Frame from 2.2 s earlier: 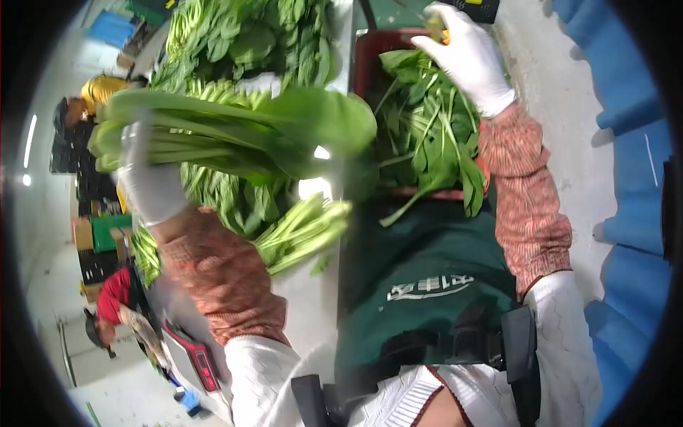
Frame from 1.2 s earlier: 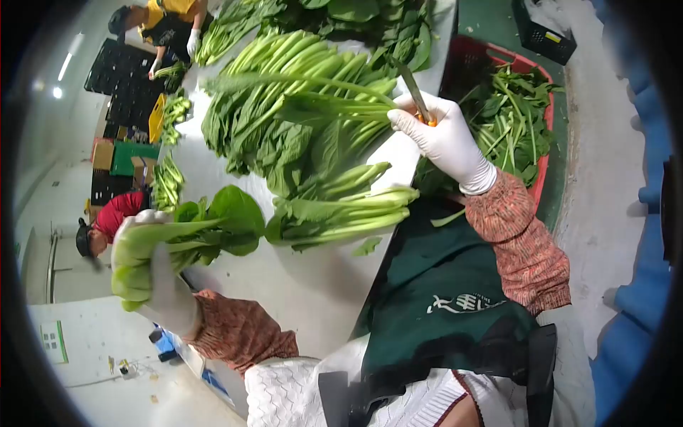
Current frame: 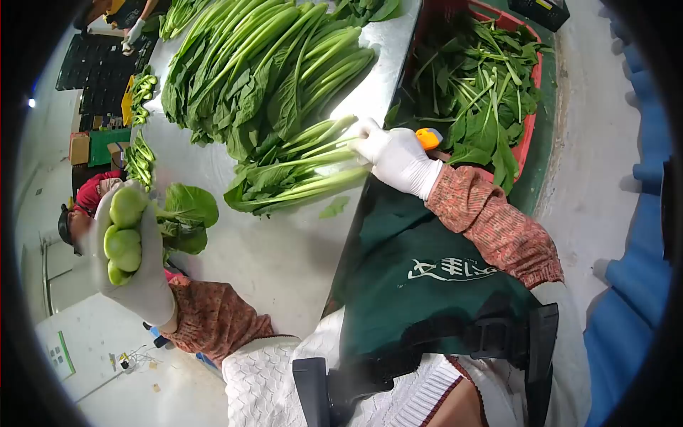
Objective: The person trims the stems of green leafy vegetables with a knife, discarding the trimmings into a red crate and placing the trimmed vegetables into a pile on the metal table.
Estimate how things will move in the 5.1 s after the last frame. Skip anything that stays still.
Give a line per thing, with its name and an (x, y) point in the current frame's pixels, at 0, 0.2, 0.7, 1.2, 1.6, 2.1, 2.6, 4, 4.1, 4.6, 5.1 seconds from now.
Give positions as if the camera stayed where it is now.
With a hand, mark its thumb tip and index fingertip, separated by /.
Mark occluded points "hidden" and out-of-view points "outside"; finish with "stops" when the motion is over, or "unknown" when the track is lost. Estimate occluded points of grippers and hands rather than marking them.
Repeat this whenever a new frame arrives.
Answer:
orange-handled knife: (411, 139) (377, 107) (521, 33) (501, 33) (472, 85) (475, 114) (435, 135) (392, 140) (400, 134) (478, 84) (554, 54)
bunch of leafy greens: (149, 226) (148, 224) (327, 108) (274, 77) (174, 178) (178, 200) (163, 179) stops
bunch of leafy greens: hidden hidden hidden hidden hidden hidden hidden (331, 144) (346, 141) (401, 175) (299, 153)
single leafy green plant: (293, 155) (287, 150) (361, 32) hidden hidden hidden hidden hidden hidden hidden hidden
left hand: (143, 209)/(117, 189) (149, 206)/(124, 182) (384, 123)/(403, 50) (313, 58)/outside (102, 250)/(99, 229) (160, 249)/(161, 241) (175, 212)/(177, 211) (341, 152)/(326, 123) (358, 153)/(343, 119) (419, 129)/(435, 110) (191, 117)/(201, 106)
right hand: (366, 155)/(354, 143) (355, 119)/(358, 115) (443, 16)/outside (483, 24)/(472, 6) (452, 76)/(440, 68) (460, 114)/(455, 109) (414, 131)/(408, 128) (392, 136)/(378, 100) (400, 131)/(388, 95) (438, 102)/(414, 84) (522, 36)/(531, 25)

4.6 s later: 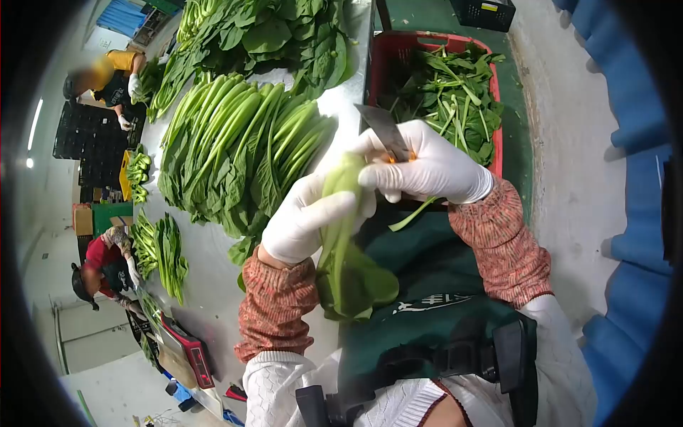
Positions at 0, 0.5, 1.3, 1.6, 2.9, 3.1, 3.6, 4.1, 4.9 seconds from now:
orange-handled knife: (395, 147) (483, 73) (341, 192) (351, 187) (454, 123) (435, 131) (360, 171) (326, 184) (351, 109)
bunch of leafy greens: (348, 240) (280, 228) (262, 257) (297, 225) (297, 172) (291, 186) (255, 286) (223, 310) (227, 282)
left hand: (352, 202)/(370, 177) (187, 208)/(193, 197) (310, 238)/(301, 214) (322, 221)/(308, 207) (199, 145)/(209, 122) (189, 177)/(201, 152) (163, 302)/(160, 292) (175, 332)/(163, 314) (198, 283)/(187, 279)
right hand: (359, 178)/(344, 163) (448, 69)/(457, 52) (323, 214)/(323, 201) (329, 204)/(327, 191) (439, 119)/(431, 114) (418, 131)/(412, 126) (347, 179)/(341, 169) (325, 194)/(318, 181) (352, 107)/(339, 94)

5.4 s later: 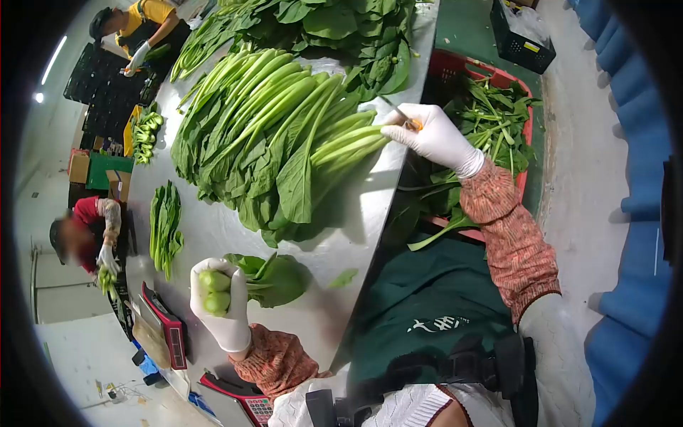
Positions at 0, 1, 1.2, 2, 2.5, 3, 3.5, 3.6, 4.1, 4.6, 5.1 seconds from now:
orange-handled knife: (409, 122) (482, 191) (521, 158) (512, 191) (490, 155) (412, 171) (407, 191) (406, 191) (418, 216) (532, 169) (551, 152)
bunch of leafy greens: (245, 284) (410, 225) (386, 224) (426, 256) (278, 251) (314, 291) (368, 233) (370, 230) (388, 226) (515, 191) (520, 181)
left hand: (235, 275)/(223, 265) (416, 224)/(412, 195) (407, 222)/(399, 198) (451, 261)/(444, 205) (298, 248)/(289, 225) (305, 267)/(307, 231) (381, 185)/(380, 170) (380, 179)/(379, 163) (397, 196)/(400, 171) (504, 216)/(515, 188) (512, 199)/(525, 169)
right hand: (386, 131)/(379, 116) (449, 200)/(438, 171) (504, 159)/(495, 132) (468, 231)/(445, 191) (472, 164)/(479, 154) (393, 174)/(404, 183) (388, 194)/(390, 200) (387, 194)/(391, 200) (393, 223)/(393, 207) (531, 165)/(536, 139) (542, 144)/(534, 150)

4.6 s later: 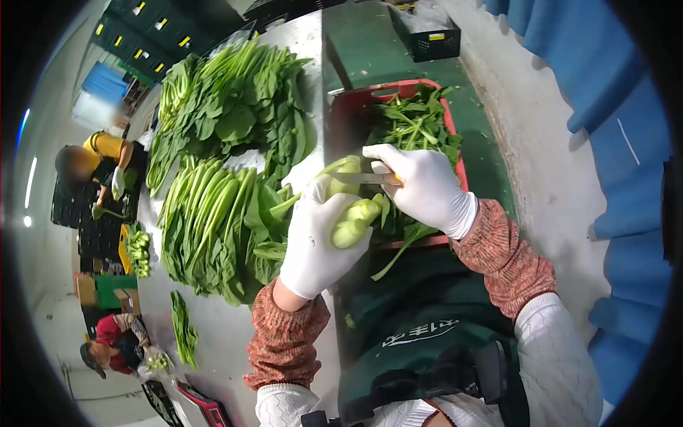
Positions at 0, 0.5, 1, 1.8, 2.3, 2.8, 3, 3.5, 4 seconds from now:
orange-handled knife: (384, 178) (424, 144) (411, 160) (421, 206) (410, 213) (404, 216) (408, 218) (359, 216) (387, 181)
bunch of leafy greens: (350, 211) (360, 199) (251, 241) (206, 341) (189, 338) stops
left hand: (364, 231)/(357, 207) (370, 213)/(366, 185) (161, 270)/(157, 237) (193, 379)/(193, 372) (208, 342)/(206, 344) (250, 268)/(243, 255) (281, 219)/(272, 205) (316, 223)/(306, 208) (329, 212)/(319, 198)
right hand: (385, 174)/(373, 153) (408, 143)/(408, 152) (391, 161)/(384, 156) (402, 198)/(400, 196) (393, 206)/(391, 204) (390, 218)/(387, 217) (394, 218)/(390, 217) (352, 217)/(344, 204) (380, 186)/(377, 178)

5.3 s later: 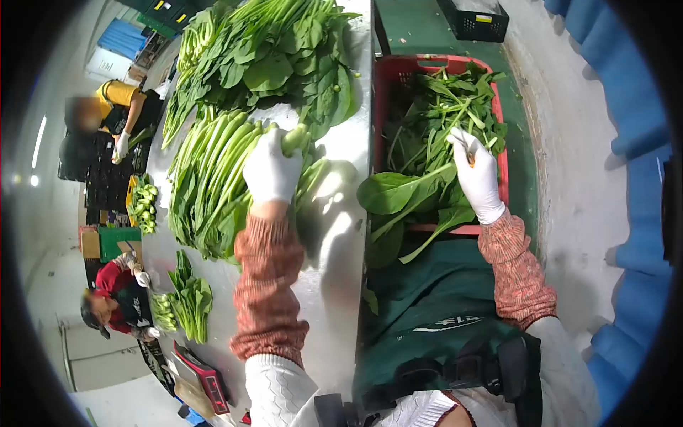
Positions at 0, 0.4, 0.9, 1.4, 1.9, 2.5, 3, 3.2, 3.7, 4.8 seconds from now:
orange-handled knife: (470, 156) (419, 163) (443, 134) (453, 152) (417, 188) (319, 142) (340, 164) (371, 182) (407, 164) (311, 140)
bunch of leafy greens: (290, 147) (369, 184) (390, 183) (402, 220) (369, 205) (271, 309) (262, 282) (323, 237) (364, 217) (273, 308)
left hand: (295, 149)/(284, 135) (375, 181)/(367, 159) (401, 185)/(396, 164) (412, 201)/(415, 174) (386, 207)/(378, 187) (207, 314)/(195, 293) (271, 263)/(258, 251) (331, 229)/(317, 203) (363, 218)/(352, 199) (234, 302)/(228, 275)
right hand: (453, 144)/(453, 133) (421, 169)/(400, 135) (445, 142)/(437, 120) (419, 183)/(401, 163) (397, 197)/(403, 184) (321, 147)/(308, 133) (321, 184)/(326, 174) (332, 203)/(341, 189) (419, 161)/(407, 141) (301, 152)/(294, 135)

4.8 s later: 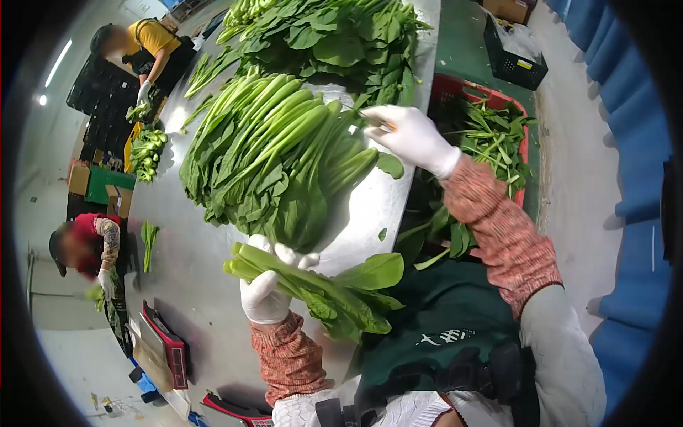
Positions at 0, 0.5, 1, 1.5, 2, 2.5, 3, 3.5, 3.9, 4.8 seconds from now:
orange-handled knife: (384, 125) (366, 118) (468, 152) (486, 202) (532, 155) (542, 137) (517, 169) (482, 182) (478, 192) (433, 171)
bunch of leafy greens: (318, 288) (278, 283) (432, 221) (480, 218) (488, 206) (479, 203) (337, 210) (241, 243) (165, 259) (155, 241)
left hand: (272, 274)/(268, 241) (300, 269)/(291, 259) (403, 208)/(404, 164) (445, 217)/(446, 183) (472, 191)/(463, 161) (424, 152)/(415, 120) (222, 190)/(237, 162) (197, 268)/(200, 255) (155, 288)/(161, 281) (218, 92)/(191, 93)
right hand: (372, 133)/(367, 115) (339, 136)/(344, 133) (438, 165)/(440, 170) (483, 190)/(494, 151) (512, 160)/(503, 148) (526, 130)/(518, 120) (504, 166)/(494, 159) (468, 184)/(460, 178) (464, 192)/(458, 190) (417, 172)/(409, 172)

